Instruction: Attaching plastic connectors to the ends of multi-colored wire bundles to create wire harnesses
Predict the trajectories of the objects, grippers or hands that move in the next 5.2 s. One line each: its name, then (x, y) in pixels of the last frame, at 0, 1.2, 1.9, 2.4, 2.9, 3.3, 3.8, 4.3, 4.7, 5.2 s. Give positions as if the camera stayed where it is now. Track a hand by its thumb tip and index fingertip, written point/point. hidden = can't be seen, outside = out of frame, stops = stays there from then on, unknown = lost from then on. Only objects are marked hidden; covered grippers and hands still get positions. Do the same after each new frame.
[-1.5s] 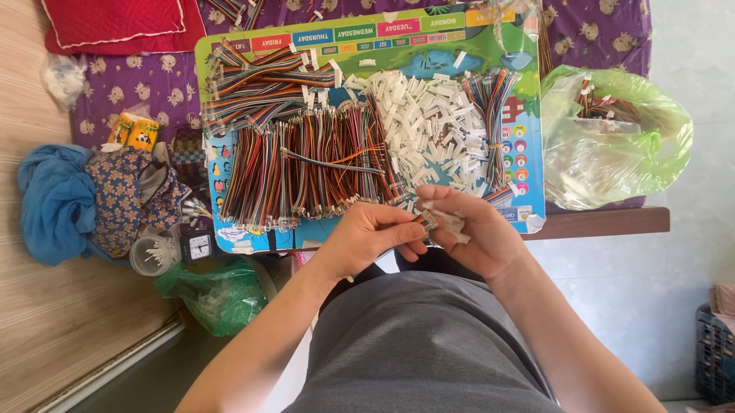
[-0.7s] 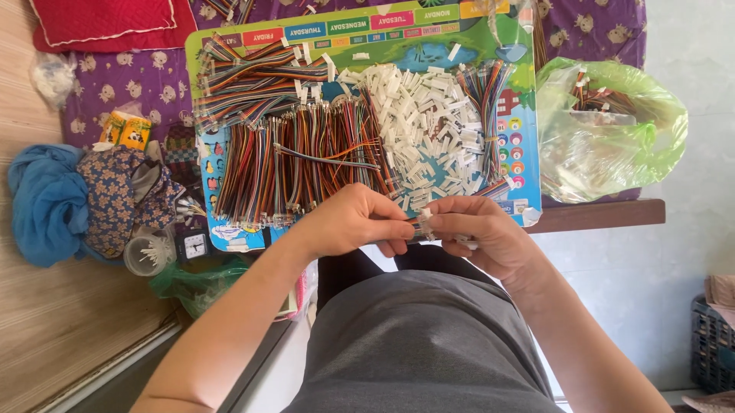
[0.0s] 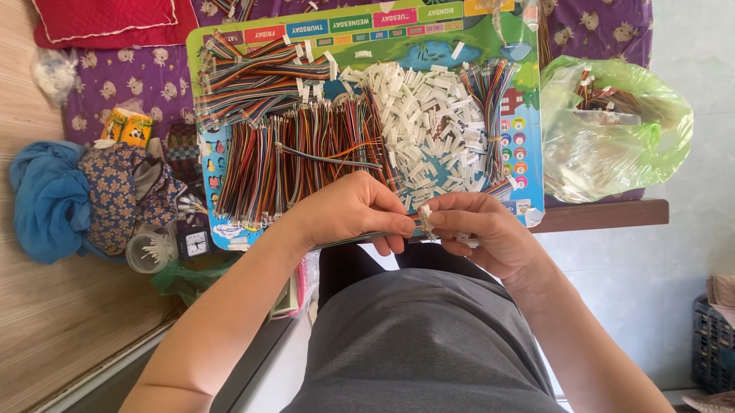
multi-colored ribbon wire: (367, 237) (370, 228) (374, 224) (373, 231) (383, 231) (385, 233) (388, 234) (386, 236) (379, 208) (376, 200)
small white plastic connector: (426, 213) (430, 208) (427, 208) (425, 215) (418, 214) (413, 218) (417, 218) (413, 225) (419, 206) (415, 199)
left hand: (414, 231)/(415, 233) (415, 223)/(416, 227) (413, 224)/(414, 228) (410, 229)/(411, 233) (412, 224)/(413, 235) (408, 224)/(409, 239) (405, 224)/(404, 242) (400, 227)/(405, 240) (399, 212)/(395, 225) (398, 211)/(394, 220)
right hand: (433, 224)/(424, 213) (438, 219)/(430, 205) (431, 218)/(424, 205) (428, 223)/(424, 211) (419, 224)/(418, 216) (416, 225)/(412, 217) (419, 224)/(415, 217) (413, 230)/(409, 227) (418, 212)/(417, 206) (419, 210)/(417, 204)

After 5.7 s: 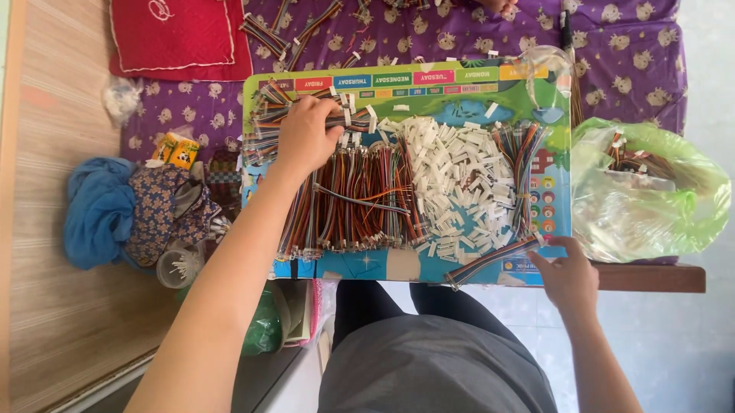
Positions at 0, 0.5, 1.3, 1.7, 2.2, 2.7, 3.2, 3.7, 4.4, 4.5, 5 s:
loose multi-colored ribbon wire: (361, 202) (372, 191) (367, 205) stops
ribbon wire with white connector: (491, 258) (491, 258) (434, 213) (336, 122) (320, 126) (320, 126) (320, 126) (320, 126) (314, 88) (300, 63) hidden
large stack of multi-colored wires: (350, 197) (350, 197) (350, 197) (350, 197) (348, 202) (347, 208) (352, 215) (355, 208) (348, 225) (359, 229) (359, 229)
left hand: (341, 129)/(337, 112) (361, 198)/(358, 200) (421, 230)/(433, 218) (304, 127)/(302, 123) (335, 217)/(298, 219) (325, 233)/(301, 229) (330, 231)/(302, 207) (349, 151)/(333, 84) (311, 148)/(308, 125) (326, 158)/(321, 88) (323, 148)/(327, 72)
right hand: (531, 252)/(547, 246) (527, 241)/(538, 237) (509, 231)/(515, 227) (465, 241)/(463, 242) (394, 229)/(410, 222) (388, 245)/(399, 237) (395, 249)/(396, 248) (309, 232)/(305, 215) (303, 227)/(298, 206) stops

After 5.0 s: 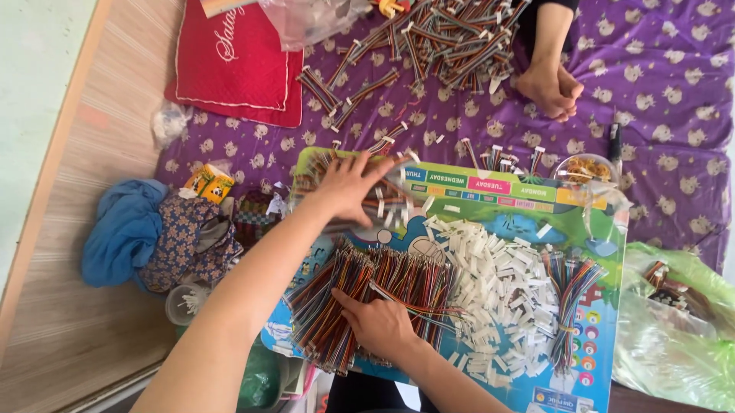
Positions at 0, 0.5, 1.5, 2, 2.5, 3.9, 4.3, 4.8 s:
bunch of wire harnesses with white connectors: (350, 193) (348, 157) (387, 23) (443, 17) (480, 19) hidden hidden hidden
handful of white plastic connectors: hidden hidden hidden hidden hidden (524, 285) (516, 285) (526, 310)
left hand: (372, 234)/(390, 161) (372, 198)/(386, 133) (406, 38)/outside (454, 26)/outside (365, 131)/(360, 127) (335, 297)/(332, 291) (313, 310)/(306, 298) (312, 311)/(299, 292)

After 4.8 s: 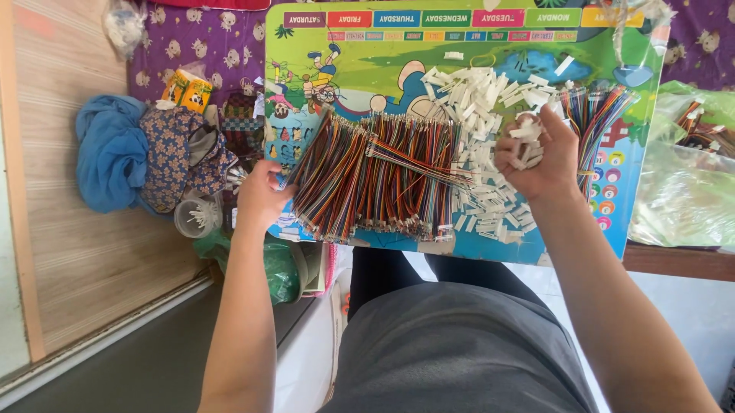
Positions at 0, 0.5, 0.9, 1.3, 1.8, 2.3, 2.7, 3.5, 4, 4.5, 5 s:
handful of white plastic connectors: (526, 141) (475, 186) (469, 236) hidden hidden hidden (503, 240) (496, 240) (495, 245) (501, 245) (494, 252)
multi-colored ribbon wire: (303, 166) (333, 136) (452, 145) (431, 171) (421, 220) (438, 252) (434, 260) (426, 256) (425, 258) (419, 254) (409, 269)
left hand: (297, 189)/(280, 172) (327, 152)/(333, 138) (424, 223)/(430, 176) (453, 207)/(452, 208) (407, 155)/(422, 154) (478, 223)/(470, 240) (475, 228)/(473, 233) (478, 220)/(478, 227) (474, 226)/(475, 235) (469, 224)/(473, 230) (457, 251)/(462, 255)
right hand: (545, 107)/(525, 123) (480, 148)/(462, 158) (436, 208)/(444, 231) (430, 247)/(443, 263) (438, 286)/(434, 296) (453, 200)/(451, 199) (479, 199)/(482, 231) (486, 192)/(475, 213) (477, 196)/(471, 219) (497, 197)/(471, 210) (470, 237)/(458, 213)

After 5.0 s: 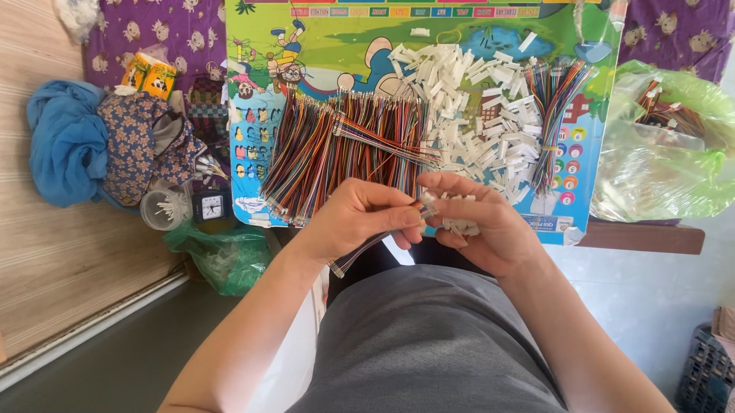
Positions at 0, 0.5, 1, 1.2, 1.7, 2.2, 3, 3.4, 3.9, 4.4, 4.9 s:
handful of white plastic connectors: (459, 220) (465, 228) (470, 232) (469, 235) (468, 236) (465, 237) (462, 237) (463, 239) (457, 232) (454, 236) (465, 229)
multi-colored ribbon wire: (374, 239) (379, 240) (357, 239) (354, 239) (353, 240) (352, 241) (354, 243) (357, 244) (365, 246) (372, 252) (368, 262)
small white plastic connector: (428, 200) (422, 212) (430, 212) (427, 213) (425, 219) (425, 218) (433, 217) (434, 219) (435, 216) (438, 222) (436, 226)
left hand: (421, 219)/(426, 223) (432, 245)/(433, 247) (416, 232)/(413, 235) (414, 233)/(411, 236) (409, 239)/(406, 242) (412, 238)/(408, 243) (417, 233)/(413, 239) (418, 233)/(415, 237) (421, 225)/(419, 231) (428, 220)/(427, 228) (426, 229)/(426, 235)
right hand: (436, 208)/(425, 186) (428, 219)/(422, 213) (439, 223)/(432, 208) (436, 223)/(424, 209) (433, 227)/(422, 213) (432, 227)/(423, 211) (437, 217)/(428, 218) (440, 219)/(432, 225) (439, 212)/(437, 217) (441, 210)/(432, 215) (432, 202)/(426, 221)

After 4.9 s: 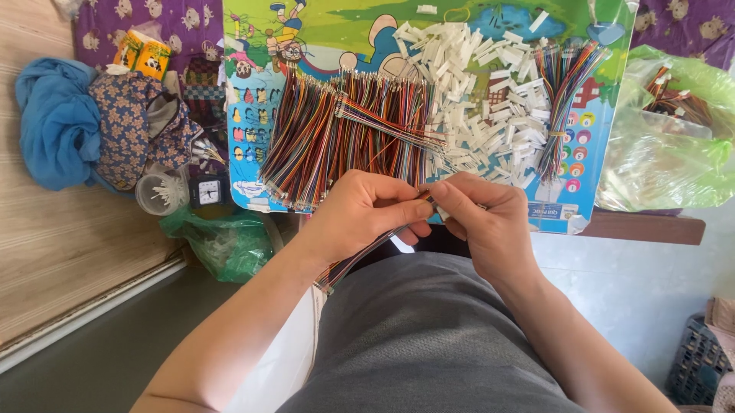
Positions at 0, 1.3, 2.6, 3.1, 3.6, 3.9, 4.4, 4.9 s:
multi-colored ribbon wire: (370, 245) (351, 234) (350, 229) (349, 228) (350, 231) (350, 230) (346, 227) (357, 228)
small white plastic connector: (441, 209) (432, 211) (429, 209) (427, 216) (427, 213) (430, 219) (424, 207) (420, 220)
left hand: (431, 212)/(430, 218) (415, 233)/(413, 235) (413, 223)/(412, 227) (410, 225)/(411, 229) (412, 224)/(414, 230) (414, 227)/(416, 231) (411, 218)/(411, 225) (406, 226)/(408, 232)
right hand: (437, 184)/(430, 204) (441, 221)/(432, 198) (440, 215)/(428, 195) (436, 221)/(427, 200) (437, 216)/(427, 200) (440, 223)/(431, 203) (430, 211)/(429, 197) (426, 223)/(417, 214)

